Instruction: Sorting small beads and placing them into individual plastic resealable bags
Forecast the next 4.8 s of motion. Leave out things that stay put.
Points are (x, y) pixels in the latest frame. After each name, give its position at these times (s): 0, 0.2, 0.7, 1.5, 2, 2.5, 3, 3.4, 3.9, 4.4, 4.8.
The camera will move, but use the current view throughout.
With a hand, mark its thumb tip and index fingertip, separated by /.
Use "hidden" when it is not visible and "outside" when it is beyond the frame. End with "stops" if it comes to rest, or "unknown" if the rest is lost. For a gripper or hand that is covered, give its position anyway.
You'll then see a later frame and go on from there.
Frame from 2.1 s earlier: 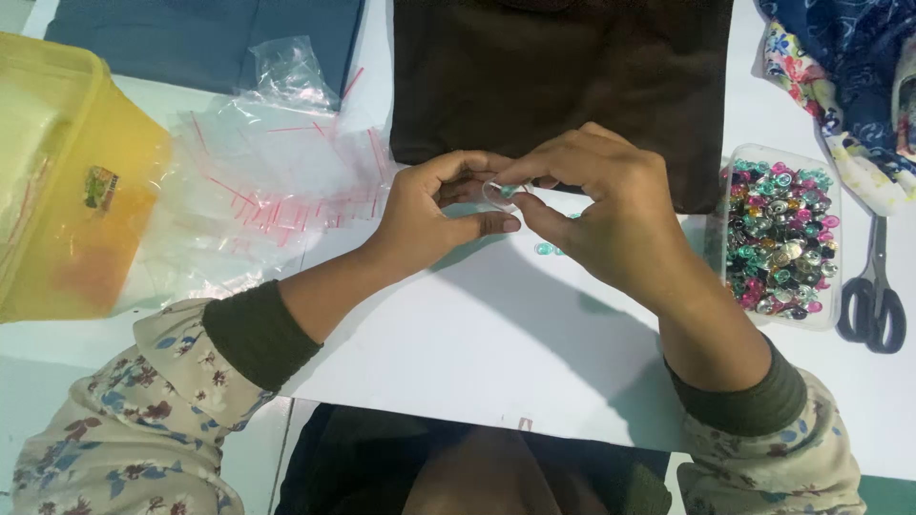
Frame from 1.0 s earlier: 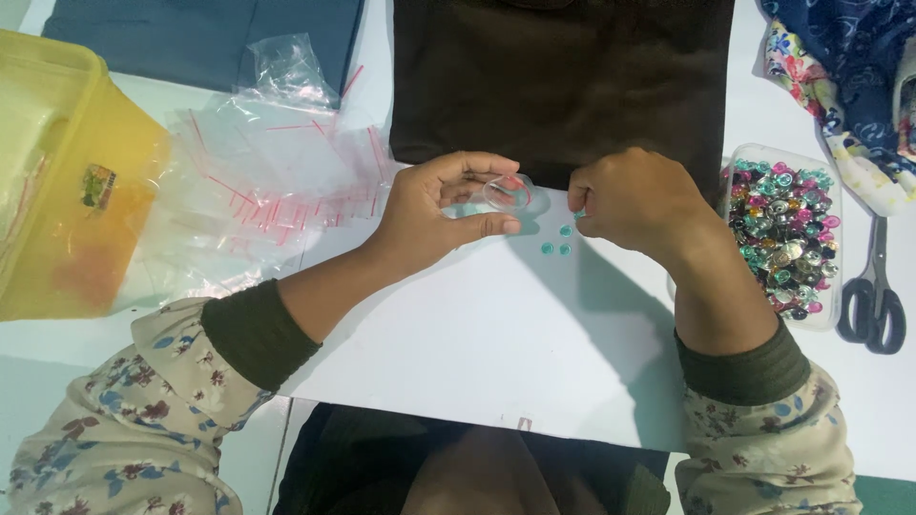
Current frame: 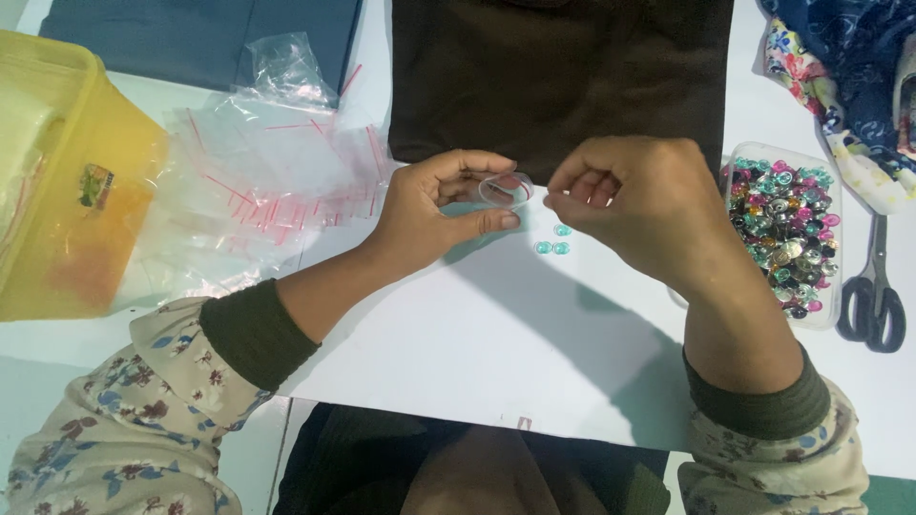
small clear resealable bag: (499, 200) (500, 199) (499, 198) (500, 203) (504, 215) (509, 213) (501, 224) (496, 228) (490, 228) (490, 211) (492, 220)
translucent teal bead: (544, 248) (544, 248) (536, 223) (523, 184) hidden hidden hidden hidden hidden hidden hidden
translucent teal bead: (563, 229) (563, 229) (563, 229) (563, 229) (563, 229) (561, 202) (559, 169) (537, 197) (514, 197) (511, 191) (509, 188)
left hand: (515, 224)/(511, 168) (522, 224)/(513, 166) (520, 222)/(514, 167) (523, 226)/(516, 177) (522, 226)/(517, 168) (515, 211)/(508, 162) (510, 219)/(515, 166) (520, 225)/(476, 190) (516, 224)/(488, 177) (509, 208)/(480, 164) (500, 190)/(483, 157)
right hand: (554, 203)/(553, 199) (559, 241)/(554, 227) (555, 252)/(548, 245) (513, 195)/(521, 181) (558, 201)/(556, 199) (567, 222)/(573, 224) (555, 186)/(558, 158) (537, 206)/(531, 189) (521, 198)/(516, 187) (510, 185)/(511, 183) (502, 196)/(497, 181)

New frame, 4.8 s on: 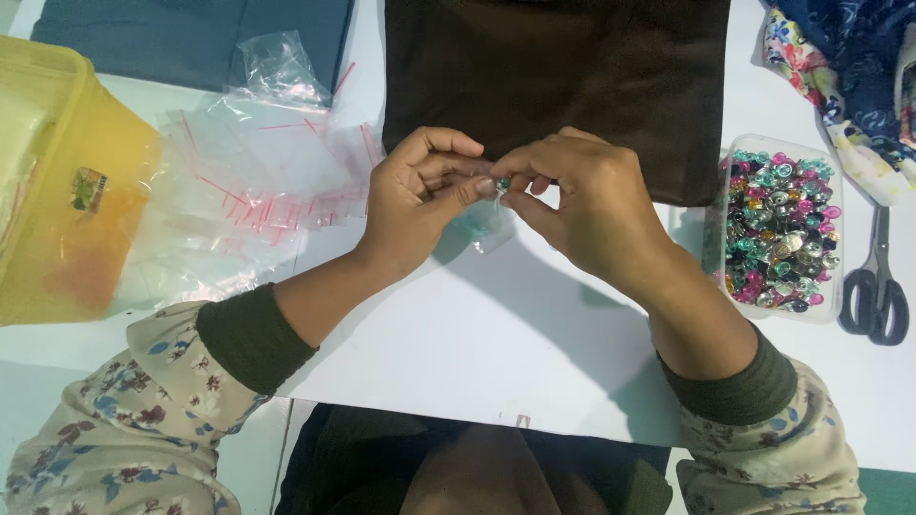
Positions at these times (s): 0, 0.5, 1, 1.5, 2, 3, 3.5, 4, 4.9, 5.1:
small clear resealable bag: (487, 217) (499, 244) (498, 211) (496, 194) (497, 194) (492, 209) (486, 209) (479, 206) (81, 231) outside
translucent teal bead: (559, 244) (559, 244) (559, 244) (559, 244) (548, 191) hidden hidden hidden hidden hidden
left hand: (493, 187)/(476, 154) (473, 239)/(536, 213) (497, 244)/(510, 188) (508, 223)/(506, 166) (509, 214)/(505, 165) (493, 192)/(522, 190) (491, 183)/(496, 180) (475, 166)/(479, 171) (63, 231)/(44, 186) outside
right hand: (496, 193)/(491, 178) (522, 203)/(493, 214) (519, 210)/(514, 187) (565, 257)/(561, 238) (548, 205)/(544, 182) (517, 204)/(522, 195) (507, 194)/(517, 168) (494, 183)/(497, 178) (82, 193)/(93, 179) outside

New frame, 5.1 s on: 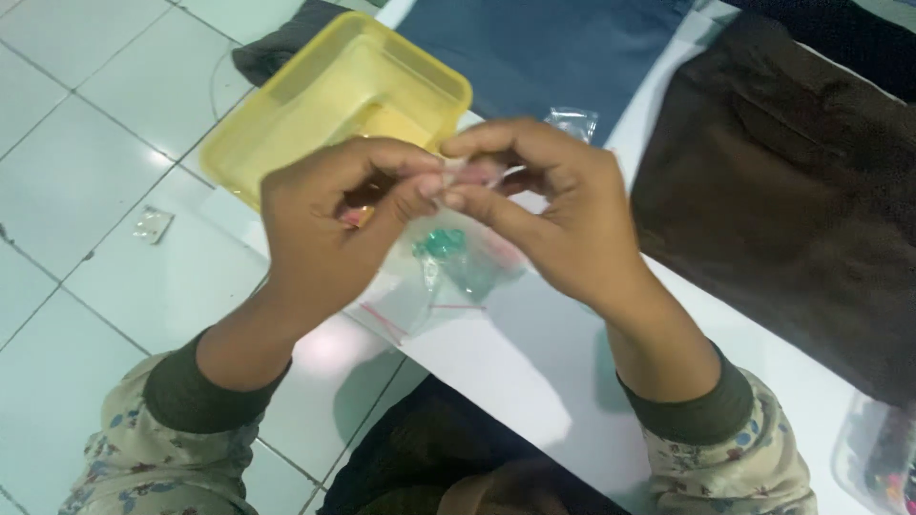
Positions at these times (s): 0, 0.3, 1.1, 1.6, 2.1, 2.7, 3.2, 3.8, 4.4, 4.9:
small clear resealable bag: (458, 217) (326, 118) (396, 148) hidden hidden hidden hidden hidden hidden hidden
left hand: (435, 178)/(437, 172) (277, 69)/(272, 73) (339, 135)/(355, 135) (349, 181)/(343, 154) (458, 110)/(441, 95) (834, 324)/(842, 321) outside outside outside (775, 359)/(763, 344)
right hand: (449, 192)/(450, 147) (345, 124)/(346, 130) (431, 120)/(420, 125) (415, 139)/(419, 153) (515, 121)/(475, 126) outside outside outside outside (846, 387)/(850, 389)

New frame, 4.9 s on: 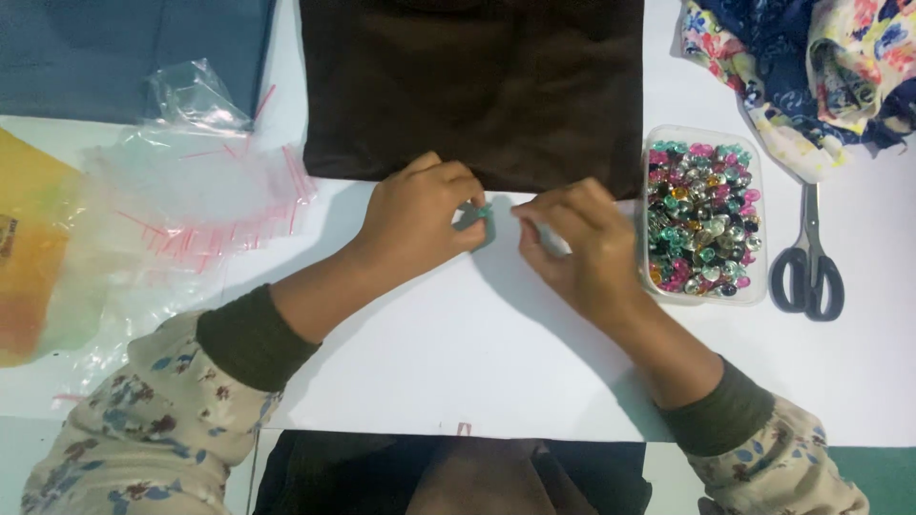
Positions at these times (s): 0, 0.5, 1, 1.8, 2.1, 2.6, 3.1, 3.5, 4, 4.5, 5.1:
translucent teal bead: (484, 212) (463, 208) (464, 200) stops
translucent teal bead: (514, 210) (476, 206) (482, 207) stops
left hand: (484, 220)/(471, 210) (459, 217)/(454, 202) (468, 222)/(469, 188) (663, 155)/(682, 142) (664, 160)/(676, 160) (671, 168)/(688, 164) (691, 200)/(706, 178) (679, 231)/(696, 220) (654, 230)/(666, 227) (664, 233)/(666, 235) (660, 241)/(669, 239)
right hand: (526, 214)/(517, 216) (493, 209)/(483, 210) (501, 215)/(497, 218) (721, 149)/(714, 131) (700, 162)/(692, 139) (695, 173)/(688, 158) (728, 178)/(725, 156) (721, 211)/(720, 191) (684, 257)/(685, 231) (718, 217)/(720, 204) (738, 196)/(741, 185)

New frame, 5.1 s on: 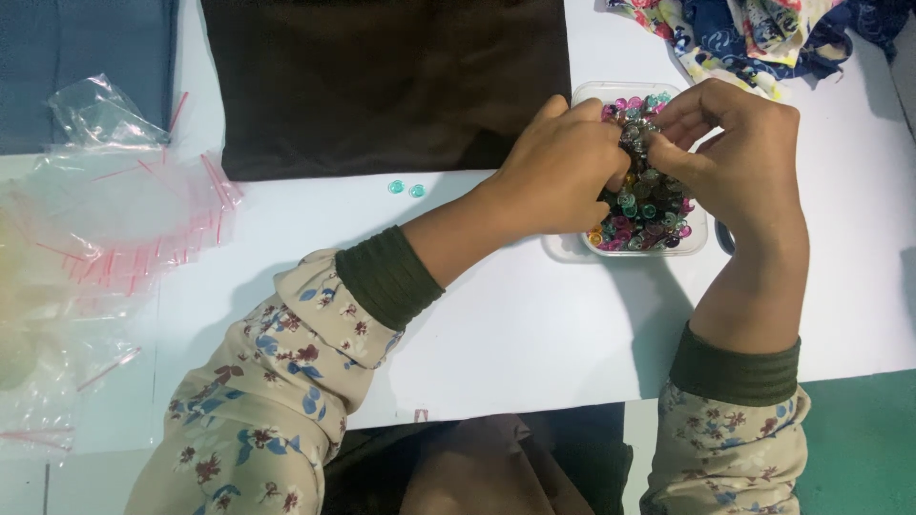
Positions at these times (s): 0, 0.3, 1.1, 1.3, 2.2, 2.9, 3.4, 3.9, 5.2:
translucent teal bead: hidden hidden (548, 158) (425, 203) (385, 208) (392, 204) stops
translucent teal bead: hidden hidden (578, 136) (456, 209) (410, 207) stops
translucent teal bead: hidden hidden hidden hidden hidden hidden hidden (517, 198) (383, 217)
translucent teal bead: hidden hidden hidden hidden hidden hidden hidden (533, 189) (393, 216)
left hand: (596, 201)/(604, 198) (593, 194)/(596, 201) (536, 163)/(551, 153) (419, 213)/(423, 198) (380, 220)/(381, 203) (570, 215)/(585, 198) (572, 193)/(591, 202) (507, 203)/(532, 178) (380, 227)/(375, 210)
right hand: (660, 144)/(659, 132) (656, 135)/(660, 124) (582, 141)/(585, 137) (459, 214)/(458, 210) (415, 210)/(412, 210) (641, 178)/(639, 168) (621, 218)/(617, 196) (551, 180)/(557, 193) (410, 217)/(402, 222)

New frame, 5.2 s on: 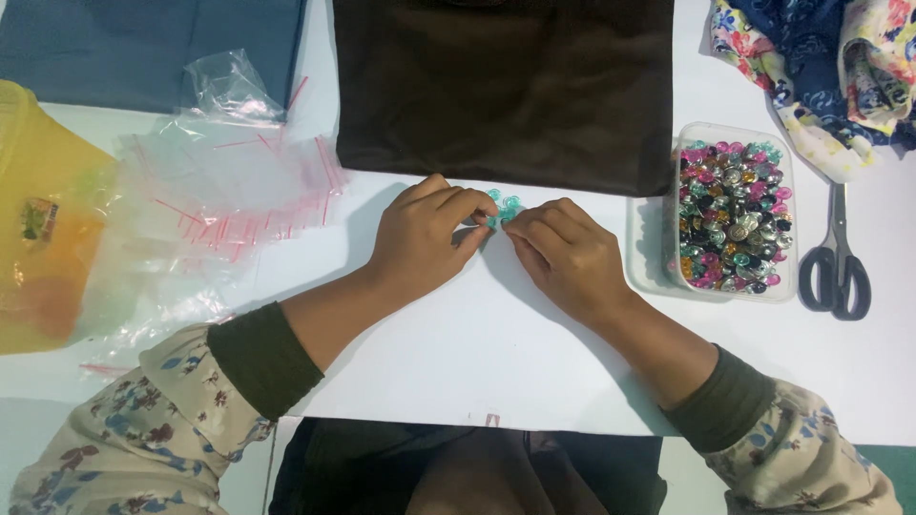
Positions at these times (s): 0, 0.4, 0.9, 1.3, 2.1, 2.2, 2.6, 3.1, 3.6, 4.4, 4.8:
translucent teal bead: hidden hidden hidden hidden (697, 213) (696, 214) (695, 216) (643, 220) (583, 225) (485, 241) (472, 244)
translucent teal bead: hidden hidden hidden hidden hidden hidden (754, 221) (743, 219) (681, 218) (504, 244) (491, 245)
left hand: (482, 231)/(487, 215) (539, 249)/(547, 243) (673, 229)/(685, 221) (693, 214)/(691, 205) (694, 213)/(690, 209) (696, 210)/(689, 209) (695, 220)/(683, 218) (695, 215)/(687, 209) (569, 232)/(571, 218) (483, 254)/(481, 237) (332, 208)/(332, 182)
right hand: (520, 226)/(514, 230) (567, 220)/(568, 229) (767, 190)/(756, 175) (754, 260)/(758, 242) (744, 260)/(743, 245) (743, 257)/(743, 246) (758, 232)/(764, 226) (751, 226)/(756, 220) (675, 219)/(685, 218) (514, 242)/(515, 239) (357, 231)/(354, 232)

